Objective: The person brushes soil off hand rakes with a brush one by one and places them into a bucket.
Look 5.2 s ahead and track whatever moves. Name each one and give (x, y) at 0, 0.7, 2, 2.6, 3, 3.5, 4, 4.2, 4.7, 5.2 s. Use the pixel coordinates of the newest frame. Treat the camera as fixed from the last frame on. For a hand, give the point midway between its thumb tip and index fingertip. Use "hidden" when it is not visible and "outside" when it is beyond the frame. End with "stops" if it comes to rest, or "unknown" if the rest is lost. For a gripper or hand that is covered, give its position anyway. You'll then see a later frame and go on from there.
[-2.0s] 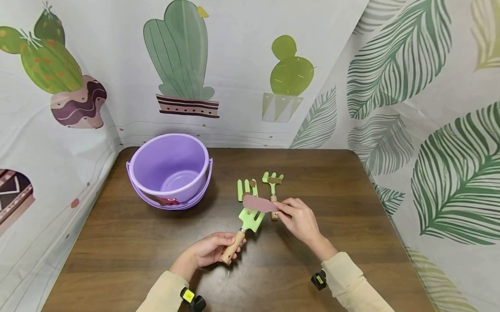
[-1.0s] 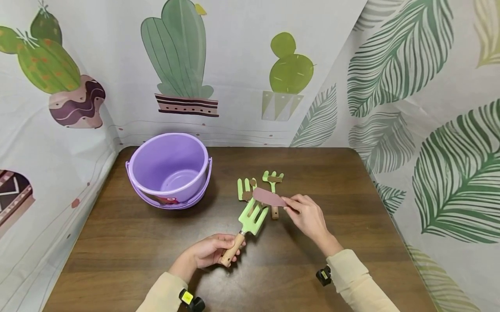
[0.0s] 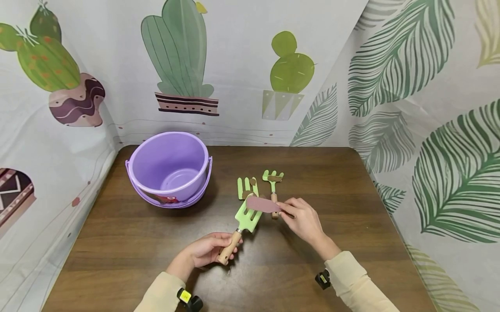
green hand fork with wooden handle: (240, 230) (236, 229) (224, 219) (224, 214) (222, 206) (215, 198) (203, 188) (198, 181) (185, 169) (172, 161)
pink cleaning brush: (270, 206) (284, 204) (295, 202) (299, 201) (299, 200) (301, 200) stops
left hand: (238, 243) (234, 243) (218, 233) (217, 225) (214, 217) (207, 208) (195, 196) (189, 191) (174, 177) (161, 168)
right hand: (281, 209) (294, 208) (304, 207) (309, 206) (310, 206) (311, 206) stops

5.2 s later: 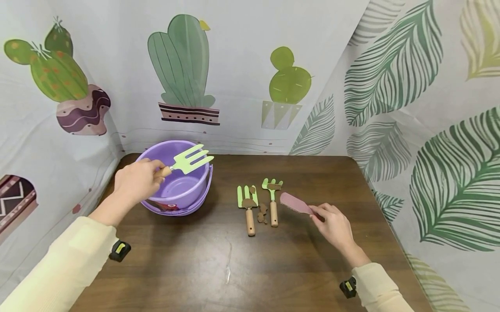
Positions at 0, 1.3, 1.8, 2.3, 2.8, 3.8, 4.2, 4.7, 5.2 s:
green hand fork with wooden handle: (174, 167) (164, 163) (165, 168) (169, 173) (172, 177) (178, 184) stops
left hand: (163, 174) (158, 164) (160, 170) (166, 173) (167, 177) (173, 182) (175, 172) (194, 166) (216, 172)

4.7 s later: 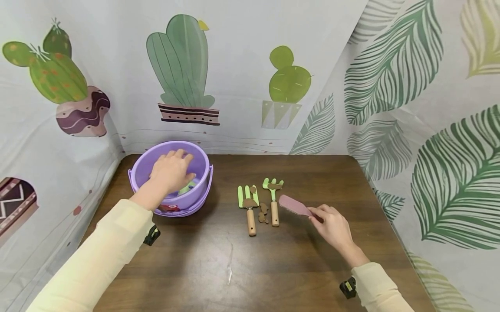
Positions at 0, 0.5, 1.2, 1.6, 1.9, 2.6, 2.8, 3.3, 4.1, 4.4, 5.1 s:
left hand: (194, 167) (216, 173) (236, 198) (245, 208) (247, 216) (256, 220) (256, 222) (249, 221) (245, 219) (243, 217) (243, 213)

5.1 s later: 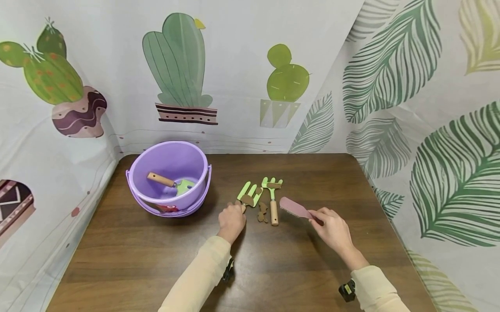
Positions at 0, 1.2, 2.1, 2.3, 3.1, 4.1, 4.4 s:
green hand fork with wooden handle: (243, 206) (237, 203) (237, 209) (237, 211) (239, 216) stops
pink cleaning brush: (302, 211) (301, 210) (298, 208) (297, 208) (289, 207) (264, 209) (259, 212)
left hand: (242, 213) (234, 212) (227, 214) (227, 215) (228, 220) stops
right hand: (312, 218) (311, 217) (308, 215) (307, 215) (298, 213) (275, 213) (270, 214)

